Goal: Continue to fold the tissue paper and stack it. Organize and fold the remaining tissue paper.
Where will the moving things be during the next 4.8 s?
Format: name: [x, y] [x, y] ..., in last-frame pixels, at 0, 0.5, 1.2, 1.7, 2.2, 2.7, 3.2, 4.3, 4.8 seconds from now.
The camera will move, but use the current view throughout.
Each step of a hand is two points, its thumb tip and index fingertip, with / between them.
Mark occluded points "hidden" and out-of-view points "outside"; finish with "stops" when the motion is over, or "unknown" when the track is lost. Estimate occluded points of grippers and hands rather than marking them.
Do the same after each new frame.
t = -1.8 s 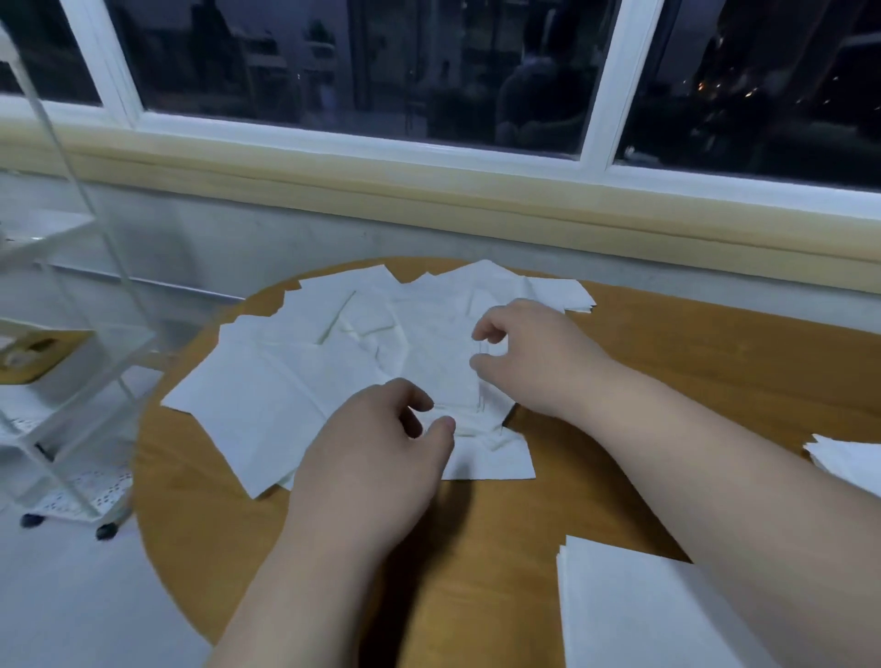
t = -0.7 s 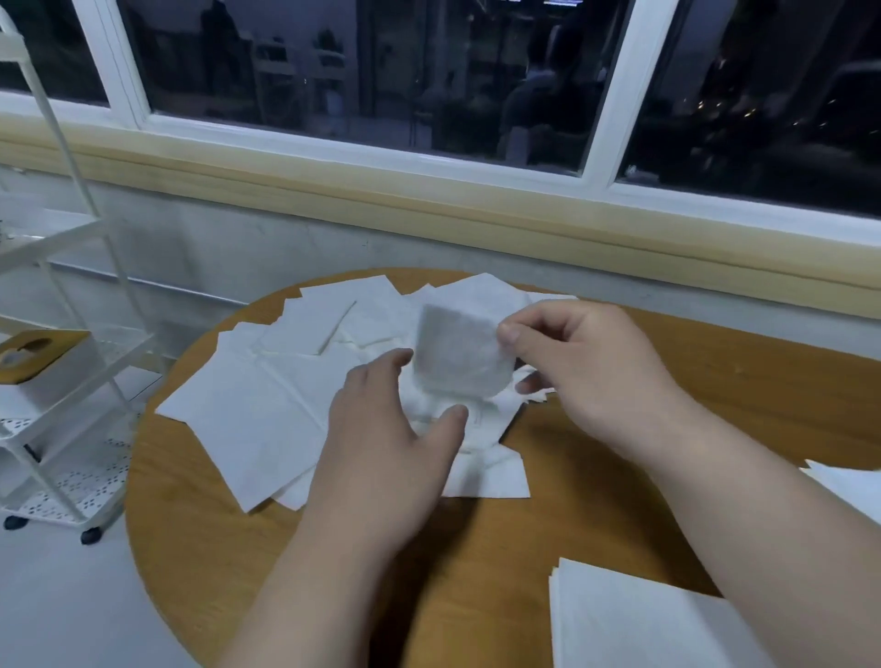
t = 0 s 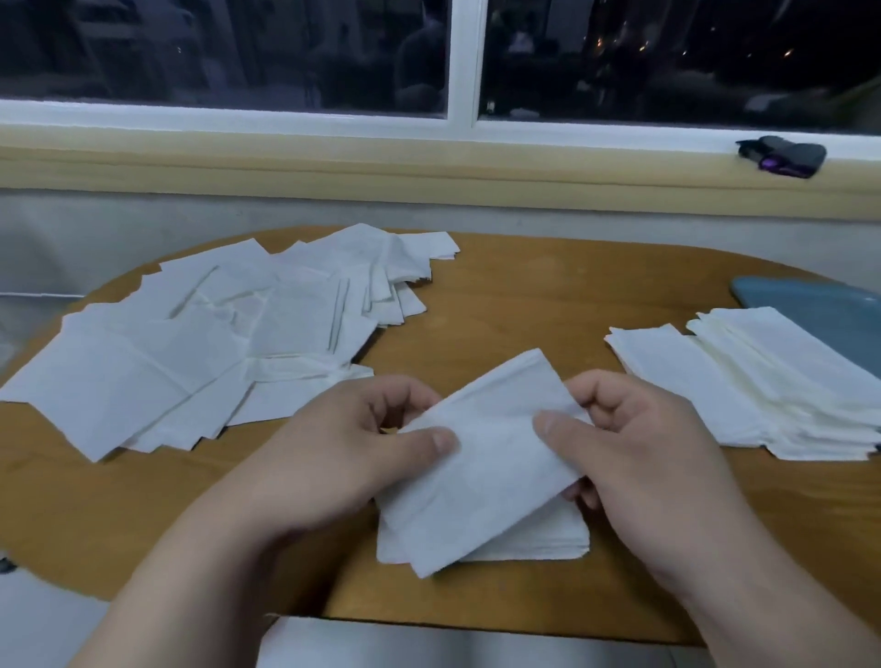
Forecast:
white folded tissue: [479, 461] [480, 488] [473, 492] hidden hidden hidden hidden hidden hidden
stack of folded white tissues: [530, 537] [530, 537] [530, 537] [464, 506] [454, 520] [576, 414] [619, 381] [667, 375] [667, 375]
left hand: [464, 438]/[461, 428] [416, 448]/[432, 434] [426, 438]/[417, 417] [444, 476]/[423, 464] [456, 503]/[452, 476] [641, 355]/[617, 278] [677, 330]/[662, 265] [341, 393]/[339, 381] [236, 366]/[237, 350]
right hand: [542, 413]/[531, 428] [550, 470]/[577, 496] [544, 460]/[576, 482] [532, 466]/[558, 476] [561, 508]/[560, 498] [734, 415]/[748, 393] [763, 372]/[795, 367] [443, 425]/[453, 418] [252, 349]/[264, 321]

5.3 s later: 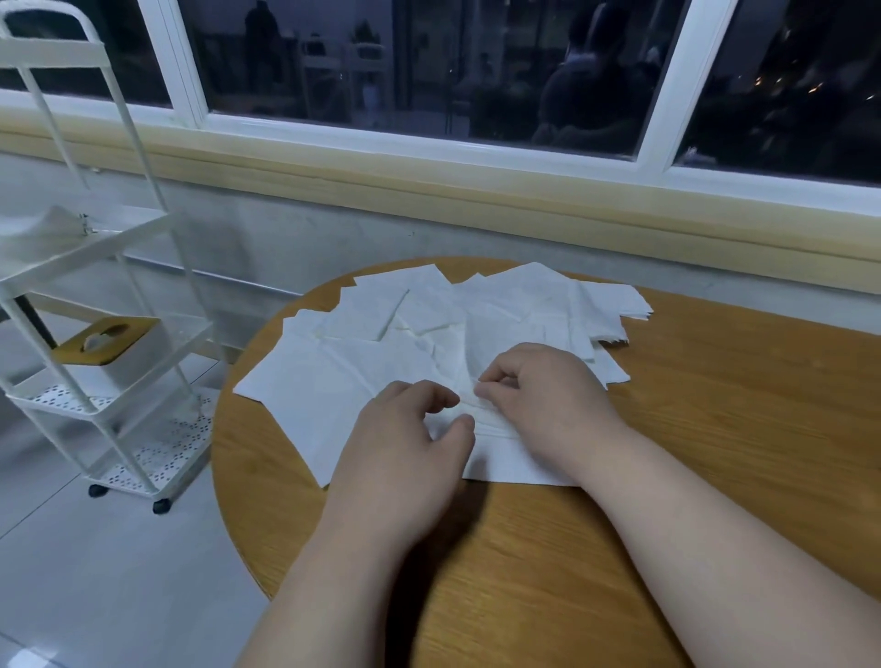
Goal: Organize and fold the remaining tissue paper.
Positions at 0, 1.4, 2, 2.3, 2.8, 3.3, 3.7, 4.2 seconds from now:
small bunch of white tissues: [496, 344] [627, 433] [653, 395] [650, 395] [680, 390] [678, 417] [681, 399] [662, 401]
white folded tissue: hidden [530, 369] [524, 358] [537, 360] [649, 441] [661, 453] [678, 410] [652, 399]
left hand: [465, 410]/[464, 392] [511, 404]/[496, 362] [547, 401]/[529, 394] [521, 376]/[519, 382] [582, 382]/[580, 379] [590, 381]/[600, 379] [565, 390]/[608, 380] [670, 545]/[636, 530]
right hand: [477, 380]/[479, 391] [683, 435]/[664, 408] [688, 427]/[685, 374] [688, 425]/[686, 374] [713, 425]/[691, 373] [686, 418]/[681, 398] [724, 406]/[718, 375] [712, 412]/[700, 379]

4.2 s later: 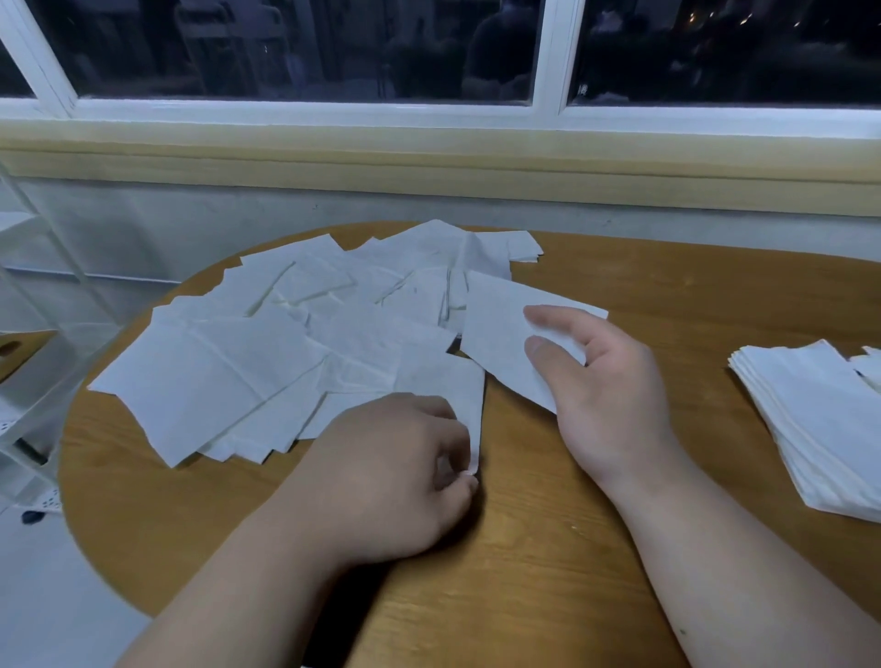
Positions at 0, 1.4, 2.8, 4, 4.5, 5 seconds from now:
small bunch of white tissues: [523, 335] [525, 336] [490, 377] [498, 363] [518, 343] [529, 332]
white folded tissue: [440, 393] [422, 420] [440, 386] [485, 363] [511, 344] [520, 335]
white folded tissue: hidden [421, 499] [421, 499] [421, 499] [422, 455] [364, 352]
left hand: [487, 463]/[467, 456] [351, 342]/[362, 364] [359, 333]/[377, 344] [402, 394]/[388, 370] [421, 442]/[388, 450] [383, 333]/[375, 311]
right hand: [535, 335]/[525, 305] [550, 320]/[527, 309] [479, 375]/[457, 339] [562, 345]/[518, 332] [584, 340]/[550, 306] [569, 331]/[555, 289]

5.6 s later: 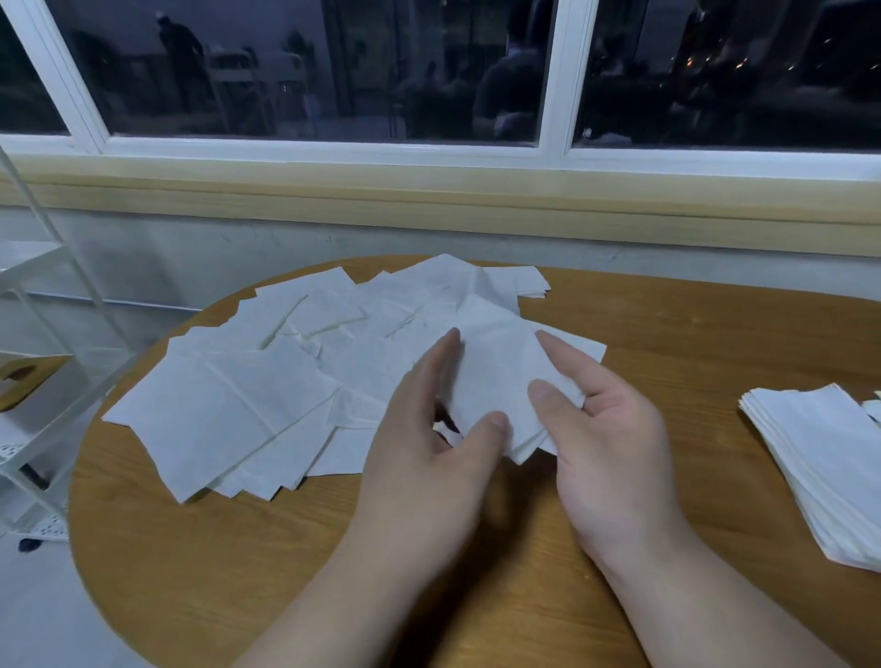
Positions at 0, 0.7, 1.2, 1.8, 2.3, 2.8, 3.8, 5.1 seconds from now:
small bunch of white tissues: [530, 379] [472, 439] [461, 445] [451, 456] [423, 466] [557, 359] [552, 369] [521, 396]
white folded tissue: [374, 365] [374, 365] [374, 365] [374, 365] [374, 365] [374, 365] [398, 340] [509, 390]
white folded tissue: [496, 383] [460, 441] hidden hidden hidden hidden hidden hidden
left hand: [504, 408]/[462, 323] [432, 429]/[425, 376] [424, 428]/[424, 358] [411, 446]/[414, 381] [386, 452]/[390, 411] [404, 397]/[410, 374] [453, 367]/[430, 376] [465, 385]/[450, 355]
right hand: [533, 381]/[534, 331] [527, 406]/[501, 351] [495, 440]/[482, 381] [502, 430]/[477, 395] [467, 451]/[434, 427] [566, 363]/[555, 341] [552, 381]/[546, 348] [553, 363]/[525, 362]

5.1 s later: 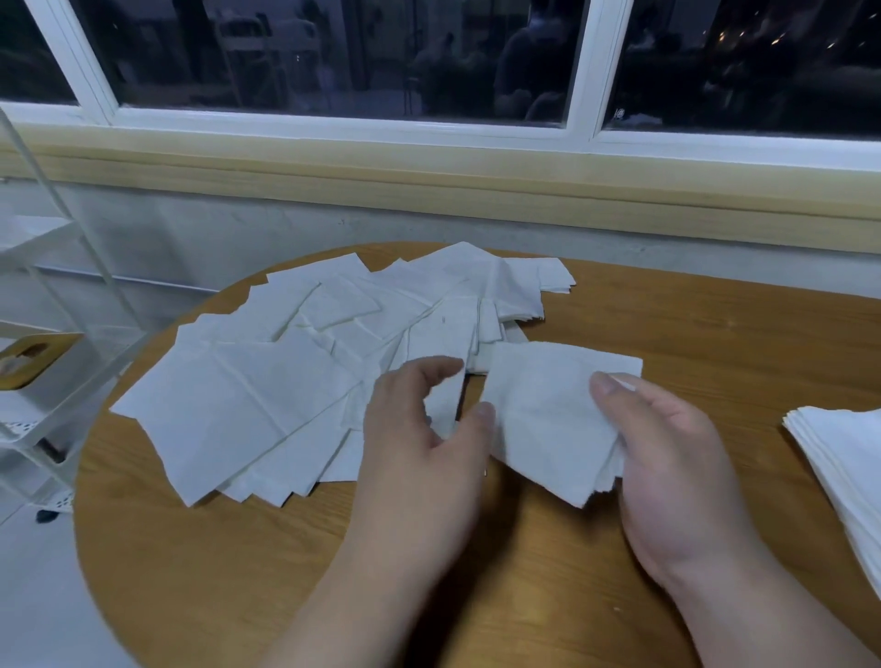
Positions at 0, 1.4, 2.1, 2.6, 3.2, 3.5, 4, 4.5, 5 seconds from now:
small bunch of white tissues: [553, 413] [385, 537] [381, 531] [365, 579] [413, 553] [421, 579] [639, 648] outside outside
white folded tissue: [440, 351] [440, 351] [465, 357] [467, 494] [450, 527] [455, 553] hidden hidden hidden
left hand: [492, 399]/[476, 365] [348, 493]/[394, 484] [340, 481]/[381, 473] [357, 467]/[388, 421] [380, 510]/[401, 423] [377, 498]/[420, 511] [557, 509]/[599, 517] [813, 539]/[850, 496] [806, 568]/[859, 547]
right hand: [590, 377]/[559, 376] [466, 451]/[462, 409] [503, 361]/[492, 352] [514, 499]/[500, 481] [477, 471]/[455, 469] [462, 498]/[448, 451] [662, 592]/[632, 594] outside outside

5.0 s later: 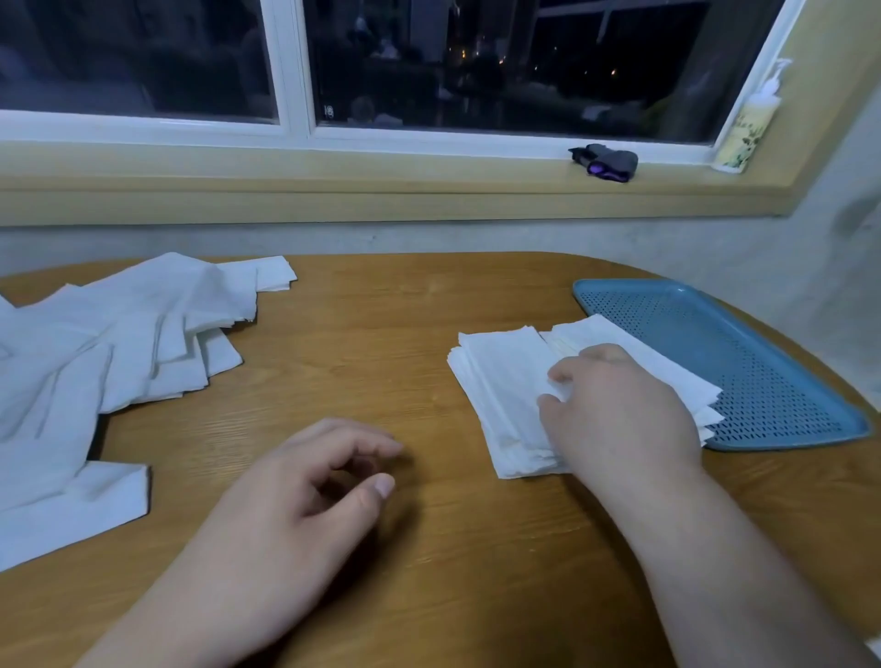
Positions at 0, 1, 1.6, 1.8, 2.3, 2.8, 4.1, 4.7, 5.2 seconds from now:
small bunch of white tissues: [516, 393] [412, 411] stops
white folded tissue: [76, 510] [162, 491] [239, 475] [276, 459] [289, 444] [238, 474] [195, 559] [190, 565] [238, 544]
white folded tissue: hidden outside outside outside outside outside [28, 412] [66, 456] [127, 419]
left hand: [397, 484]/[416, 452] outside outside [15, 503]/[9, 428] [58, 520]/[31, 402] outside/[28, 520] outside outside [1, 572]/[38, 561]
right hand: [553, 388]/[548, 377] [65, 502]/[77, 470] [151, 450]/[152, 469] [169, 457]/[178, 450] [221, 413]/[189, 398] [160, 480]/[148, 393] [137, 381]/[121, 372] [201, 430]/[176, 416] [248, 332]/[175, 335]

